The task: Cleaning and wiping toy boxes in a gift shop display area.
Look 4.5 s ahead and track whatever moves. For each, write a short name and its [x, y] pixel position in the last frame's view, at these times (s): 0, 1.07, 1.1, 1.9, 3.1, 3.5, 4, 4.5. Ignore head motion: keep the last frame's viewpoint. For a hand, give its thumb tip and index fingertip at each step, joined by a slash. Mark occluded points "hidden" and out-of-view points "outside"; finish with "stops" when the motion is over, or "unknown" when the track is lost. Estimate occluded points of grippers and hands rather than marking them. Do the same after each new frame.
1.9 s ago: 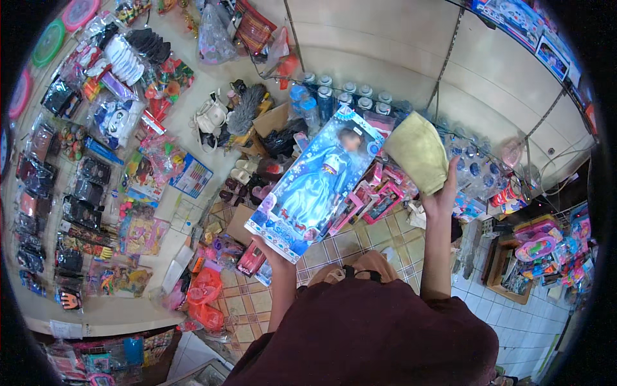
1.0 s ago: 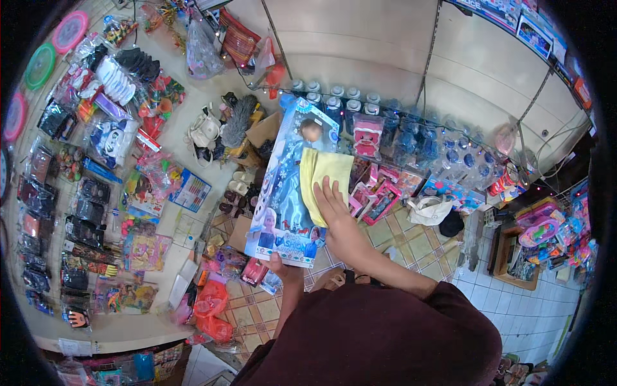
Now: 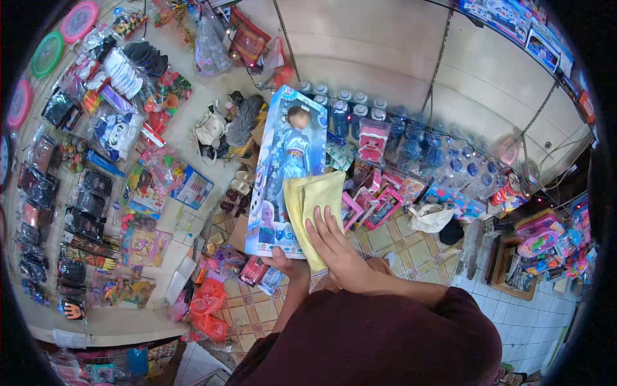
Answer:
blue boxed princess doll: [288, 174] [313, 186] [318, 181] [311, 203] [321, 216] [314, 211] [319, 225] [329, 231]
yellow cleaning cloth: [313, 212] [309, 203] [301, 213] [394, 159] [363, 151] [410, 143] [359, 173] [374, 190]
left hand: [271, 247]/[263, 228] [260, 229]/[272, 212] [262, 229]/[274, 212] [247, 249]/[262, 228] [265, 251]/[282, 231] [248, 253]/[263, 234] [261, 257]/[271, 241] [283, 255]/[284, 244]
right hand: [331, 257]/[310, 222] [336, 232]/[321, 214] [323, 242]/[297, 230] [405, 156]/[406, 133] [379, 170]/[361, 158] [416, 159]/[414, 140] [374, 193]/[354, 181] [383, 211]/[369, 198]

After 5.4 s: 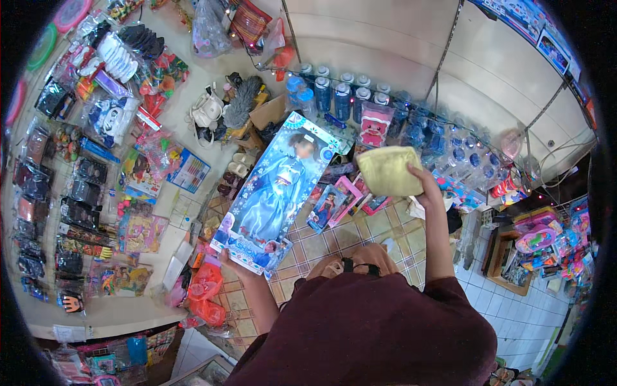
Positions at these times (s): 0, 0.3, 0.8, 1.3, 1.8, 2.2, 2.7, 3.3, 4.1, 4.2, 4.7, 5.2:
blue boxed princess doll: [274, 194] [277, 193] [292, 189] [295, 183] [290, 194] [302, 197] [282, 183] [302, 191] [315, 186] [322, 183] [296, 177] [323, 190]
yellow cleaning cloth: [389, 171] [416, 129] [395, 161] [357, 150] [347, 172] [356, 132] [293, 231] [351, 145] [309, 198] [310, 203] [351, 226] [331, 199]
left hand: [223, 251]/[229, 224] [220, 249]/[228, 226] [232, 244]/[241, 221] [240, 239]/[252, 215] [235, 249]/[247, 224] [244, 247]/[253, 225] [246, 236]/[252, 216] [252, 246]/[261, 221] [264, 228]/[272, 209] [262, 229]/[275, 208] [236, 228]/[251, 201] [268, 226]/[283, 207]
right hand: [409, 166]/[404, 162] [444, 148]/[437, 137] [422, 158]/[421, 150] [342, 180]/[353, 157] [356, 192]/[330, 169] [367, 155]/[361, 122] [312, 247]/[280, 231] [357, 169]/[354, 140] [313, 220]/[281, 201] [310, 232]/[279, 213] [368, 229]/[340, 213] [325, 226]/[301, 212]

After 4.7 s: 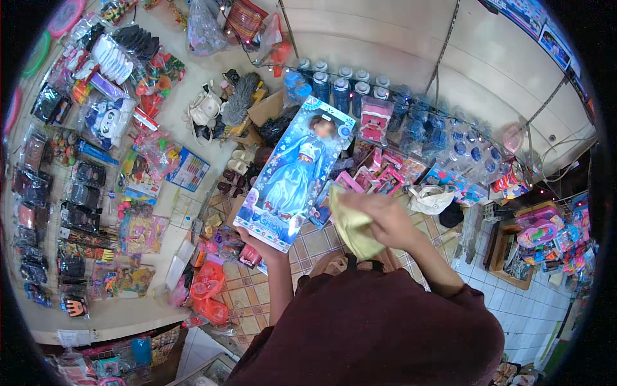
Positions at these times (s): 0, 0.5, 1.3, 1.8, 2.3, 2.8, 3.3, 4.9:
blue boxed princess doll: [296, 174] [324, 186] [316, 188] [307, 194] [305, 179] [282, 176] [311, 182] [310, 172]
yellow cleaning cloth: [353, 224] [333, 196] [336, 216] [398, 176] [325, 187] [336, 204] [350, 119] [329, 210]
left hand: [236, 226]/[251, 199] [268, 224]/[284, 204] [257, 233]/[271, 211] [244, 250]/[260, 227] [267, 229]/[280, 208] [252, 232]/[263, 211] [268, 231]/[285, 215] [279, 222]/[298, 203]
right hand: [370, 227]/[342, 210] [326, 223]/[302, 210] [333, 248]/[315, 244] [407, 170]/[408, 154] [337, 213]/[325, 182] [361, 216]/[349, 182] [357, 147]/[350, 115] [327, 235]/[307, 213]

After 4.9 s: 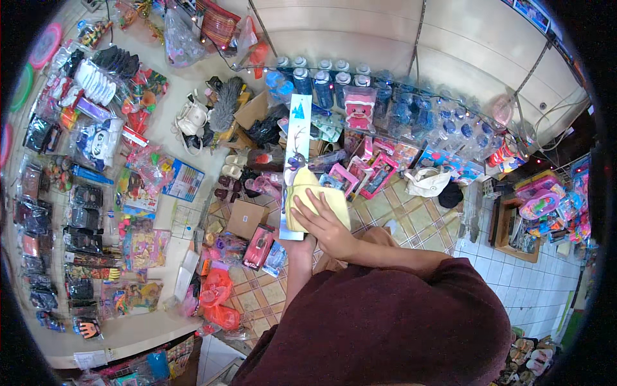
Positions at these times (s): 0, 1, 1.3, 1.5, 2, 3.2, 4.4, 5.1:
blue boxed princess doll: [297, 168] [267, 167] [285, 161] [280, 165] [297, 165] [293, 183] [283, 183] [326, 197]
yellow cleaning cloth: [317, 204] [303, 223] [314, 188] [328, 149] [342, 91] [317, 88] [296, 211] [339, 130]
left hand: [272, 222]/[289, 200] [243, 215]/[258, 191] [251, 216]/[263, 193] [248, 221]/[257, 198] [249, 226]/[258, 201] [307, 249]/[272, 229] [288, 229]/[278, 217] [338, 252]/[308, 215]
right hand: [318, 228]/[295, 209] [314, 238]/[289, 229] [317, 217]/[297, 211] [330, 169]/[314, 155] [351, 121]/[347, 85] [337, 106]/[307, 85] [322, 229]/[294, 218] [339, 144]/[318, 129]

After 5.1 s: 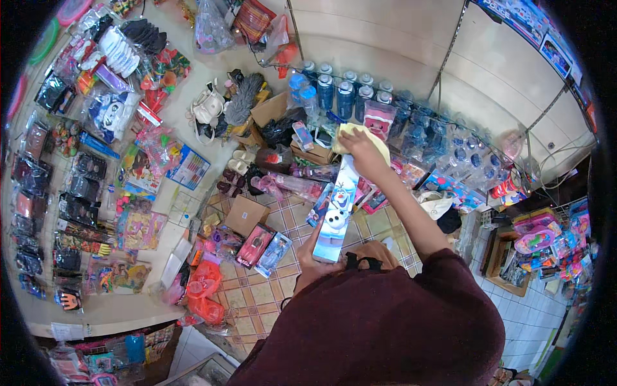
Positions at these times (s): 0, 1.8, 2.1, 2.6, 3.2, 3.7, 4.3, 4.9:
blue boxed princess doll: [339, 205] [307, 188] [289, 183] [291, 182] [317, 191] [295, 175] [296, 177] [291, 176]
yellow cleaning cloth: [360, 142] [328, 152] [315, 209] [362, 188] [360, 128] [306, 215] [371, 141] [307, 198]
left hand: [344, 259]/[320, 220] [326, 245]/[293, 215] [311, 226]/[277, 205] [260, 222]/[262, 210] [255, 239]/[272, 213] [249, 232]/[267, 208] [242, 225]/[260, 198] [259, 224]/[269, 206]
right hand: [358, 155]/[340, 137] [338, 163]/[314, 145] [326, 231]/[298, 211] [375, 202]/[360, 178] [361, 143]/[346, 117] [300, 244]/[277, 225] [389, 161]/[373, 138] [313, 225]/[290, 198]

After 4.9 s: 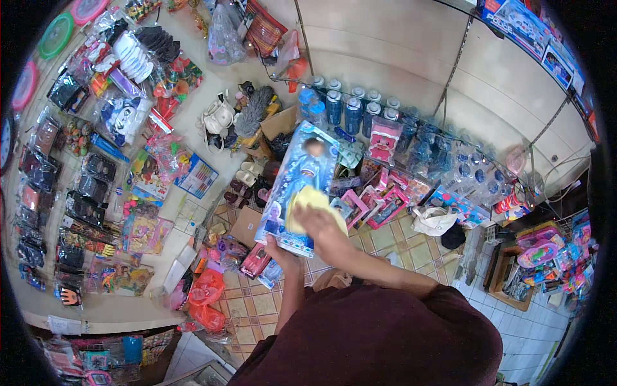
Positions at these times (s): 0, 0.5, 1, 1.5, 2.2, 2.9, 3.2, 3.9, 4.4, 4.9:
blue boxed princess doll: [299, 189] [293, 183] [280, 180] [270, 173] [343, 174] [312, 218] [295, 226] [320, 220] [272, 198] [320, 208]
yellow cleaning cloth: [313, 211] [353, 138] [305, 208] [355, 205] [362, 236] [342, 246] [353, 203] [333, 163] [326, 263] [338, 126]
left hand: [265, 235]/[276, 218] [251, 238]/[263, 213] [254, 238]/[261, 213] [234, 235]/[241, 212] [269, 228]/[276, 207] [307, 246]/[297, 218] [284, 243]/[300, 231] [312, 235]/[322, 226] [255, 210]/[272, 192] [258, 221]/[282, 204]
right hand: [319, 237]/[297, 211] [374, 153]/[352, 129] [320, 238]/[302, 213] [373, 189]/[361, 177] [392, 216]/[377, 199] [355, 225]/[336, 216] [366, 187]/[355, 175] [334, 186]/[323, 150] [341, 278]/[312, 267] [351, 156]/[336, 119]

